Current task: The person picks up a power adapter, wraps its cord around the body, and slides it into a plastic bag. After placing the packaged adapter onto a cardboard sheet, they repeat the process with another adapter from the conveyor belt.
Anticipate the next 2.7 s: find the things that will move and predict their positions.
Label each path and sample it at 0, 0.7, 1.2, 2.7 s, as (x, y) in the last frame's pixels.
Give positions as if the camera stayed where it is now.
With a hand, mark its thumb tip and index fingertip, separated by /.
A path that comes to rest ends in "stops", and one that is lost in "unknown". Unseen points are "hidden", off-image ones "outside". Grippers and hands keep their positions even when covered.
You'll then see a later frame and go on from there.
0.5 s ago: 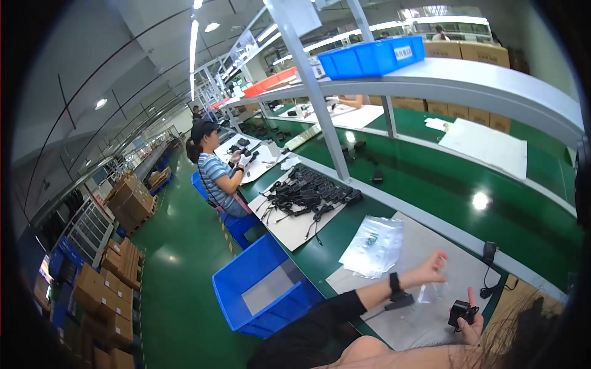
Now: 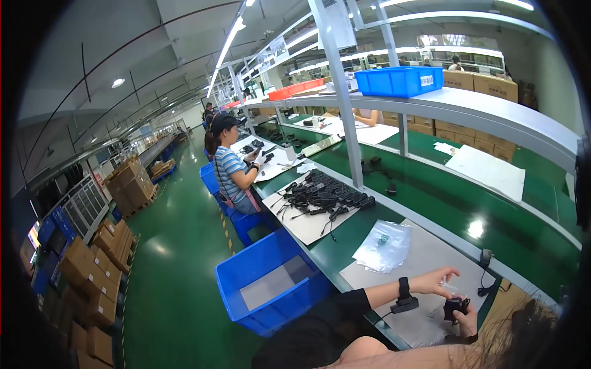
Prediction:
black power adapter with wrapped cord: (455, 309) (469, 309) (476, 304) (473, 306)
clear plastic bag: (447, 293) (453, 305) (465, 304) (476, 281)
left hand: (452, 281)/(455, 275) (458, 288)/(457, 294) (457, 290)/(458, 293) (455, 282)/(453, 280)
right hand: (454, 314)/(455, 298) (466, 319)/(469, 302) (473, 313)/(478, 297) (469, 312)/(474, 298)

